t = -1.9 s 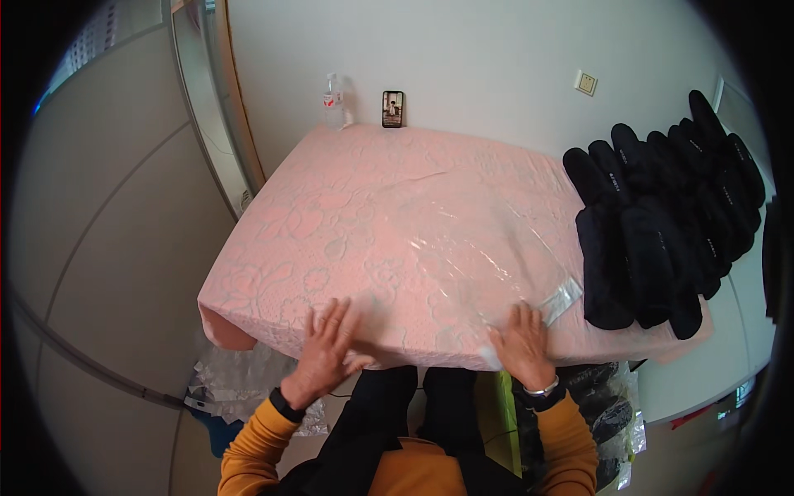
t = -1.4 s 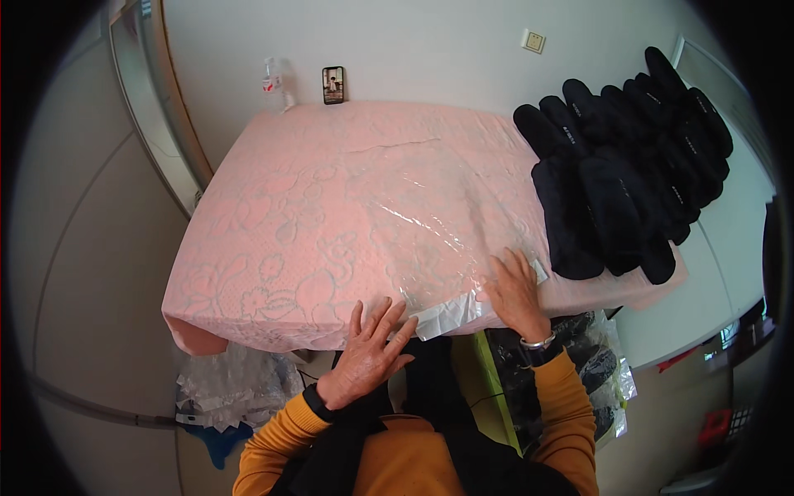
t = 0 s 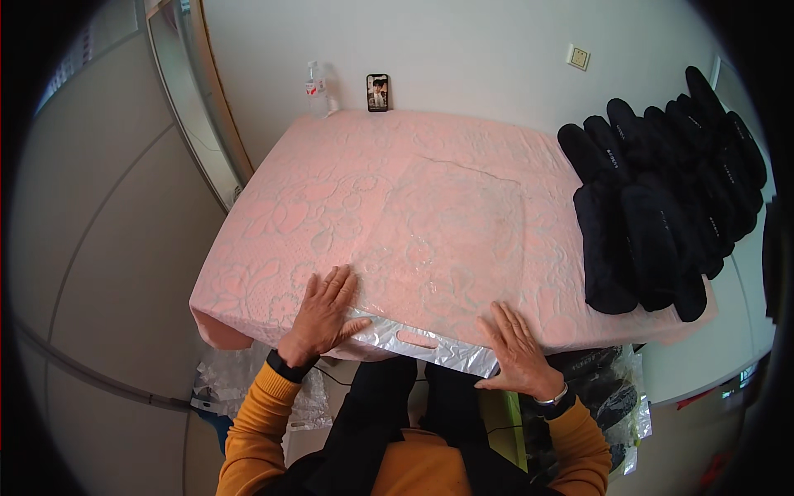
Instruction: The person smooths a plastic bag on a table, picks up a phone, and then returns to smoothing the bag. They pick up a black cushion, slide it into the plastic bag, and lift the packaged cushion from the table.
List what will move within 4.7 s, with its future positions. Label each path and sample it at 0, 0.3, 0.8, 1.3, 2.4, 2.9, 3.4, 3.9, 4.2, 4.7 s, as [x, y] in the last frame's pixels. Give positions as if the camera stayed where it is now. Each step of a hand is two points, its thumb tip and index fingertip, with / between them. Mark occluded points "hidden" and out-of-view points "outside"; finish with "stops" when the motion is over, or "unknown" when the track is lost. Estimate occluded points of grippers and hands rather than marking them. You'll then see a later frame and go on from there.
clear plastic bag with white handle strip: [447, 250] [445, 263] [439, 272] [529, 282] [454, 261] [417, 261] [421, 273] [433, 290] [437, 286] [445, 289]
left hand: [368, 326]/[350, 277] [397, 380]/[394, 333] [314, 323]/[322, 306] [428, 323]/[430, 298] [382, 311]/[374, 269] [393, 318]/[378, 275] [353, 326]/[333, 280] [449, 378]/[445, 326] [400, 364]/[395, 315] [339, 349]/[332, 299]
right hand: [477, 376]/[489, 316] [477, 368]/[476, 331] [447, 345]/[446, 314] [461, 352]/[469, 314] [496, 309]/[512, 267] [434, 316]/[442, 270] [518, 314]/[532, 278] [442, 374]/[458, 314] [494, 367]/[511, 307] [523, 355]/[539, 311]

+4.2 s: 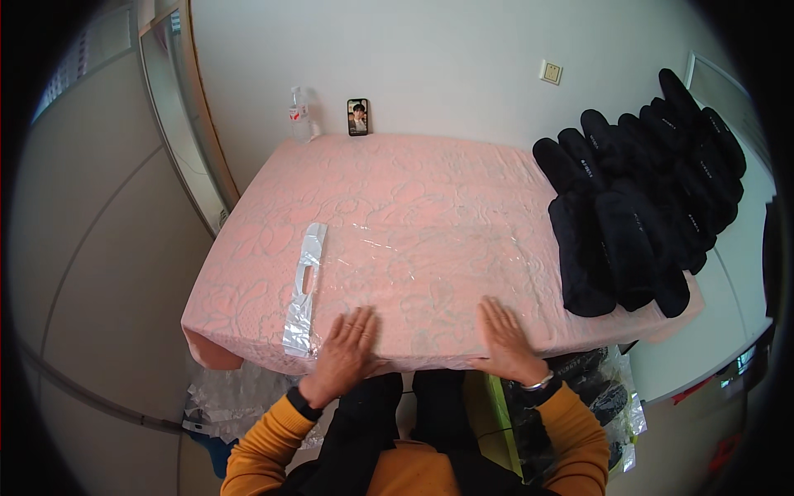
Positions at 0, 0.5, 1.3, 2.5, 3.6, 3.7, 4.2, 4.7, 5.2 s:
clear plastic bag with white handle strip: [412, 290] [420, 293] [413, 280] [409, 270] [405, 296] [402, 298] [402, 288] [397, 273] [398, 303]
left hand: [382, 363]/[375, 317] [326, 352]/[318, 306] [343, 303]/[352, 286] [383, 320]/[379, 292] [353, 361]/[332, 324] [351, 369]/[329, 331] [424, 366]/[421, 312] [351, 338]/[338, 287] [356, 389]/[333, 334]
right hand: [471, 362]/[482, 306] [498, 350]/[511, 308] [446, 361]/[444, 340] [467, 316]/[471, 289] [458, 370]/[473, 327] [460, 378]/[475, 333] [433, 356]/[436, 307] [458, 340]/[456, 293] [464, 368]/[475, 323]

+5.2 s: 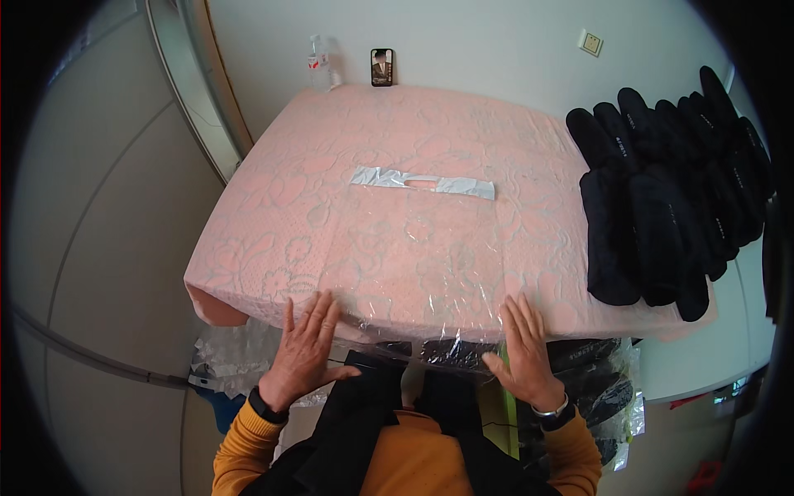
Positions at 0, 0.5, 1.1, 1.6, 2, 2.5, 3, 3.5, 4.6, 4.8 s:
clear plastic bag with white handle strip: [416, 273] [417, 270] [420, 274] [414, 303] [428, 286] [425, 293] [437, 303] [435, 289] [431, 303] [432, 308]
left hand: [358, 368]/[337, 304] [445, 336]/[429, 276] [354, 288]/[330, 246] [417, 329]/[396, 271] [429, 301]/[413, 253] [368, 280]/[349, 241] [457, 300]/[450, 232] [440, 265]/[436, 219] [358, 220]/[344, 210] [361, 223]/[349, 218]
right hand: [484, 357]/[504, 305] [446, 327]/[466, 276] [472, 327]/[495, 277] [466, 327]/[481, 279] [458, 310]/[476, 262] [496, 317]/[515, 274] [460, 284]/[468, 229] [471, 258]/[480, 216] [506, 240]/[522, 221] [506, 251]/[524, 227]

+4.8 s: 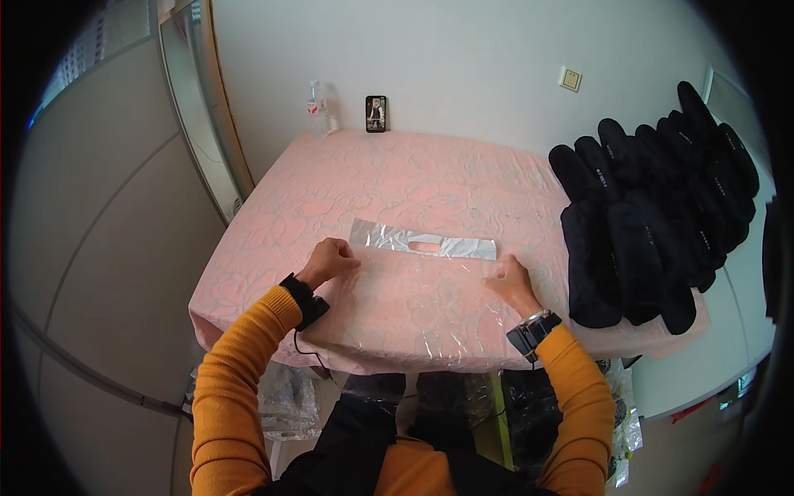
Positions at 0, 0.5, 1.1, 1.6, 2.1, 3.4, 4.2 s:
clear plastic bag with white handle strip: [419, 335] [439, 338] [434, 264] [410, 251] [390, 278] [375, 270] [389, 276]
left hand: [358, 263]/[348, 259] [423, 296]/[424, 287] [311, 218]/[312, 209] [289, 299]/[298, 294] [303, 328]/[306, 319] [378, 301]/[367, 269] [310, 296]/[290, 269]
right hand: [483, 285]/[499, 263] [458, 272]/[441, 247] [603, 185]/[603, 174] [552, 327]/[553, 322] [515, 346]/[515, 334] [445, 323]/[453, 285] [447, 371]/[443, 354]

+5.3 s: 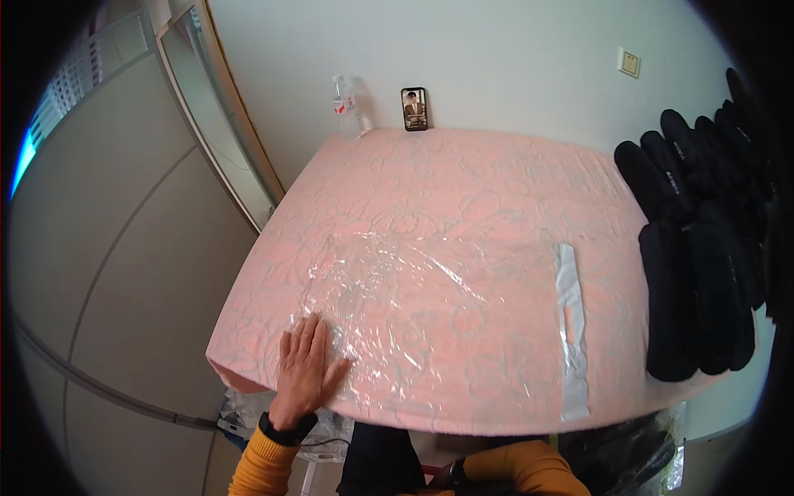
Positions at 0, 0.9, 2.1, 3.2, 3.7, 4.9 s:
clear plastic bag with white handle strip: [440, 322] [440, 322] [440, 322] [445, 318] [487, 307] [487, 306]
left hand: [345, 361]/[316, 322] [363, 313]/[336, 277] [303, 421]/[274, 374] [345, 418]/[321, 364] [373, 482]/[362, 444] [335, 426]/[353, 397]
right hand: [420, 479]/[417, 469] [438, 404]/[435, 401] [511, 471]/[531, 424] [548, 451]/[577, 390] [523, 453]/[556, 409] [517, 489]/[540, 453]

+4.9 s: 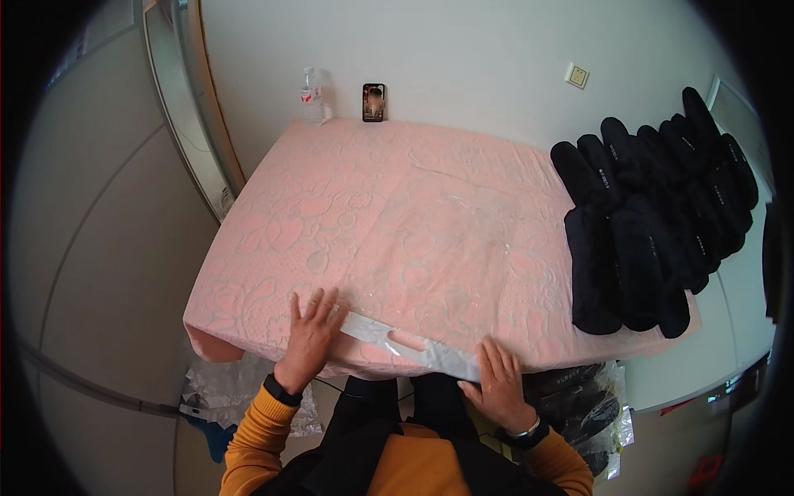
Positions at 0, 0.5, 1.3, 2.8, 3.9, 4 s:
clear plastic bag with white handle strip: [434, 263] [423, 279] [415, 280] [412, 302] [414, 293] [414, 293]
left hand: [333, 332]/[348, 305] [353, 365]/[371, 348] [316, 360]/[328, 330] [351, 349]/[343, 312] [337, 316]/[312, 279] [335, 316]/[310, 279]
right hand: [471, 378]/[482, 343] [419, 389]/[411, 374] [427, 346]/[426, 322] [518, 357]/[540, 324] [513, 324]/[534, 289] [513, 324]/[534, 290]

